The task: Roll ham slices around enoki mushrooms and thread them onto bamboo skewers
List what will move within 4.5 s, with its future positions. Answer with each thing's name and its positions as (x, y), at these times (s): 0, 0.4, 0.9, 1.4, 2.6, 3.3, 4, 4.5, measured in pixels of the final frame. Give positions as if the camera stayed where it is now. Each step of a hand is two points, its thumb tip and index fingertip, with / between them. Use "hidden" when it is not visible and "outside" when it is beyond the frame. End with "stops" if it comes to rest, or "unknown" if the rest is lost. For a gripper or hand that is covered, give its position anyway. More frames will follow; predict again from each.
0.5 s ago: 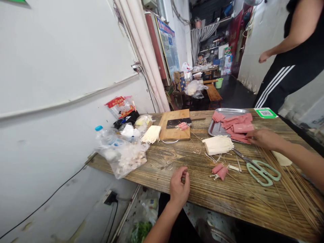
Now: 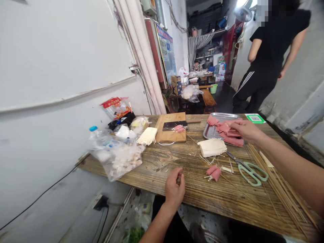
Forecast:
pink ham slice: (226, 126) (207, 143) (180, 167) (179, 165) (179, 168) stops
small bunch of enoki mushrooms: hidden hidden hidden hidden (213, 150) (215, 143) hidden hidden
left hand: (181, 175)/(182, 169) (171, 174)/(169, 164) (184, 184)/(186, 173) (183, 183)/(185, 173) (203, 162)/(206, 155) (219, 149)/(219, 142) (196, 160)/(198, 169) (194, 161)/(197, 163)

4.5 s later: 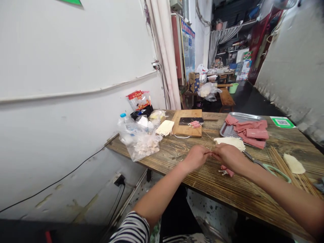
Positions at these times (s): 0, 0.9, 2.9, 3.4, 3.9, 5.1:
small bunch of enoki mushrooms: hidden (197, 153) (195, 161) (195, 161) (195, 161) hidden
left hand: (211, 154)/(214, 157) (195, 155)/(198, 153) (196, 162)/(197, 165) (197, 166)/(197, 166) (195, 163)/(198, 164) (197, 161)/(196, 162)
right hand: (211, 153)/(216, 159) (195, 153)/(197, 156) (197, 163)/(195, 163) (197, 168)/(193, 163) (194, 165)/(193, 163) (198, 161)/(199, 163)

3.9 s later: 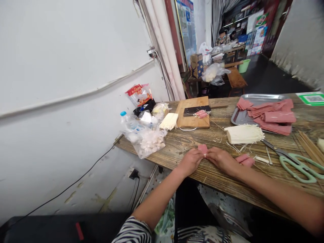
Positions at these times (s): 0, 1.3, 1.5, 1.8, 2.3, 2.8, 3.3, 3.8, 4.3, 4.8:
left hand: (205, 158)/(207, 159) (206, 155)/(205, 156) (204, 156)/(203, 156) (204, 156)/(204, 156) (203, 155)/(203, 157) (206, 158)/(205, 159) (206, 155)/(205, 158) (205, 156)/(204, 156) (205, 156)/(201, 155) (204, 155)/(201, 153)
right hand: (203, 159)/(202, 157) (207, 155)/(209, 157) (207, 154)/(209, 156) (207, 157)/(203, 155) unknown

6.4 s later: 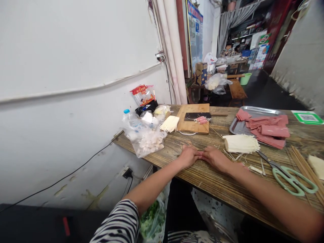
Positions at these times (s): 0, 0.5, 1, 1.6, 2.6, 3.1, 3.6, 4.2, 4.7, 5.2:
pink ham slice: (200, 155) (200, 154) (200, 153) (199, 151) (204, 152) (211, 154) stops
bamboo skewer with ham and enoki rolls: (240, 169) (240, 169) (240, 169) (240, 169) (240, 169) (249, 175) (248, 178) (247, 177) stops
left hand: (202, 157)/(202, 158) (203, 156)/(203, 156) (202, 153)/(201, 155) (202, 152)/(201, 155) (205, 154)/(208, 152) (214, 155)/(216, 154) stops
right hand: (199, 156)/(202, 160) (199, 156)/(202, 157) (200, 154)/(203, 158) (201, 153)/(202, 156) (267, 191)/(263, 185) (268, 193)/(263, 189) (265, 196)/(259, 192) (265, 198)/(257, 194) stops

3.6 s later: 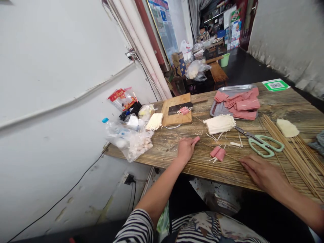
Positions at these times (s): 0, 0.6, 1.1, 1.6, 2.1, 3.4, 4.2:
bamboo skewer with ham and enoki rolls: (219, 154) (218, 154) (218, 154) (218, 153) (217, 154) (205, 147) (202, 144)
right hand: (243, 164)/(239, 163) (243, 166)/(237, 165) (243, 167)/(237, 166) (241, 166)/(236, 166) (240, 166)/(234, 166) (222, 156)/(219, 158) (217, 152)/(216, 156)

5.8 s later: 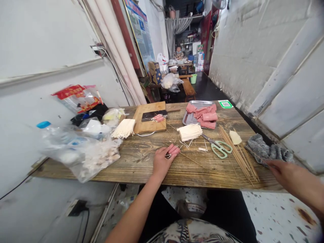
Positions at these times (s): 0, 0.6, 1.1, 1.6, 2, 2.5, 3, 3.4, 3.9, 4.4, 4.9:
bamboo skewer: (223, 158) (194, 164) (193, 163) (193, 162) (193, 161) (192, 162) (191, 164) (190, 163) stops

